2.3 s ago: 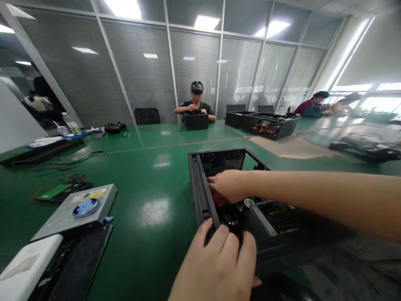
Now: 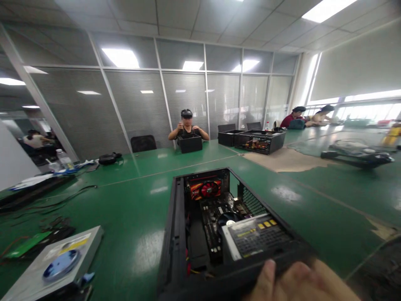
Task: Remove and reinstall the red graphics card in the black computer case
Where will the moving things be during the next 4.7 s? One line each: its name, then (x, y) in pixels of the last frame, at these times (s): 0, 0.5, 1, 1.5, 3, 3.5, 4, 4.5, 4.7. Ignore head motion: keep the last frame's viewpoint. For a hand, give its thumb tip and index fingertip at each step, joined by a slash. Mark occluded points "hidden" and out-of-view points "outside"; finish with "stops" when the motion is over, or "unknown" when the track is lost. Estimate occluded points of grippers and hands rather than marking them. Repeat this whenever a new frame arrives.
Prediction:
black open computer case: (190, 144) (190, 144) (190, 144) (248, 166) (247, 271) (244, 269) (237, 271) (184, 197) (157, 163)
black open computer case: (226, 230) (172, 175) (191, 146) stops
slim red graphics card: hidden hidden (236, 151) (236, 151) (194, 197) (202, 209) (210, 210) stops
left hand: (254, 265)/(250, 244) (194, 187)/(202, 178) (172, 212)/(164, 203) (179, 232)/(172, 220) unknown

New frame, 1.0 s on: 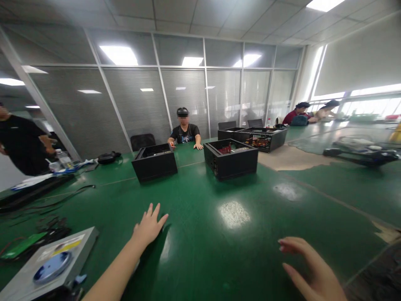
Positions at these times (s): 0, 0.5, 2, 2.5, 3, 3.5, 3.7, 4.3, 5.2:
black open computer case: (230, 159) (245, 167) (241, 279) (238, 276) (229, 284) (176, 202) (182, 152) stops
slim red graphics card: (226, 150) (226, 150) (187, 199) (196, 212) (202, 215) (202, 215) (202, 215) hidden hidden
left hand: (167, 215)/(159, 204) (172, 235)/(167, 223) unknown
right hand: (288, 262)/(283, 241) (246, 158)/(251, 158) (204, 196)/(199, 195) (210, 206)/(203, 205) (230, 172)/(226, 168) (298, 237)/(294, 234) (299, 240)/(296, 236) (294, 243)/(294, 232) (229, 223)/(226, 213)

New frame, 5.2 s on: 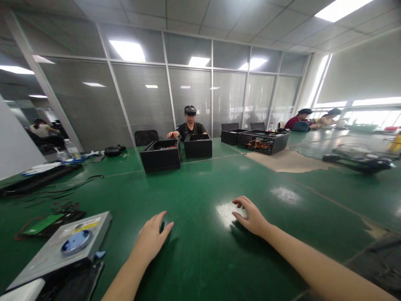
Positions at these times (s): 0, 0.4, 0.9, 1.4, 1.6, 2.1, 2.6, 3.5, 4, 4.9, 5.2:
black open computer case: (198, 146) (198, 146) (216, 164) (230, 214) (249, 247) (249, 247) (249, 247) (249, 247) (212, 205) (171, 159) (171, 159)
red graphics card with fan: hidden hidden hidden (216, 191) (216, 191) (214, 214) (217, 207) (221, 190) (221, 190) hidden hidden
left hand: (171, 222)/(166, 212) (177, 222)/(172, 212) (176, 217)/(172, 207) (157, 208)/(157, 203) (162, 211)/(162, 203) (162, 212)/(162, 204) (169, 213)/(169, 207) (157, 214)/(158, 201) (125, 226)/(121, 212) (160, 224)/(163, 217) (173, 224)/(175, 224)
right hand: (234, 212)/(232, 204) (222, 183)/(223, 171) (220, 170)/(221, 158) (268, 252)/(240, 201) (307, 281)/(259, 232) (226, 229)/(219, 211) (221, 201)/(217, 199) (248, 186)/(238, 170) unknown

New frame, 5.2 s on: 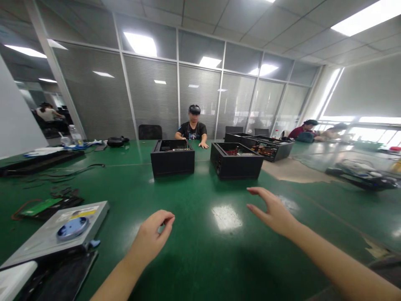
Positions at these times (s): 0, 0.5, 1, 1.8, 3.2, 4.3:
black open computer case: (236, 161) (249, 169) (244, 190) (242, 262) (242, 265) (202, 143)
slim red graphics card: (232, 152) (232, 152) (232, 152) (208, 203) (212, 202) hidden
left hand: (173, 221)/(175, 222) (176, 217)/(177, 219) (171, 210)/(170, 210) (160, 209)/(161, 205) outside (176, 216)/(167, 205)
right hand: (249, 204)/(248, 191) (250, 162)/(252, 161) (248, 185)/(248, 184) (216, 202)/(210, 199) (281, 216)/(278, 216) (262, 221)/(260, 222)

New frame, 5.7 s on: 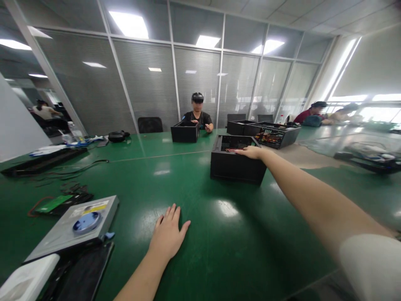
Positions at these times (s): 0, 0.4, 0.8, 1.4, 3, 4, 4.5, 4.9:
black open computer case: (185, 132) (185, 132) (185, 132) (185, 132) (185, 132) (185, 132) (256, 164) (274, 173)
black open computer case: (237, 159) (244, 179) (259, 239) (259, 239) hidden (201, 129) stops
red graphics card with fan: hidden (236, 165) (236, 165) (226, 192) (191, 153) hidden hidden hidden
left hand: (188, 221)/(180, 208) (177, 209)/(173, 201) (177, 209)/(176, 197) (183, 215)/(185, 202) (157, 216)/(155, 204) (160, 206)/(158, 197) (170, 206)/(169, 197) (171, 204)/(168, 197)
right hand: (236, 152)/(244, 152) (253, 195)/(249, 171) (273, 221)/(254, 194) (234, 194)/(217, 188) unknown

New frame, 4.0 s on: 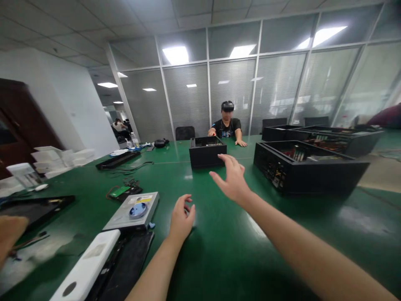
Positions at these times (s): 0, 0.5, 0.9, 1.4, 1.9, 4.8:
black open computer case: (304, 167) (306, 174) (324, 192) outside outside (203, 145)
slim red graphics card: hidden hidden (300, 164) (300, 164) (272, 192) hidden
left hand: (192, 206)/(191, 197) (202, 208)/(200, 199) (202, 206)/(199, 198) (263, 179)/(257, 167) (259, 200)/(254, 194) (197, 289)/(210, 265)
right hand: (213, 171)/(219, 155) (308, 159)/(311, 167) unknown

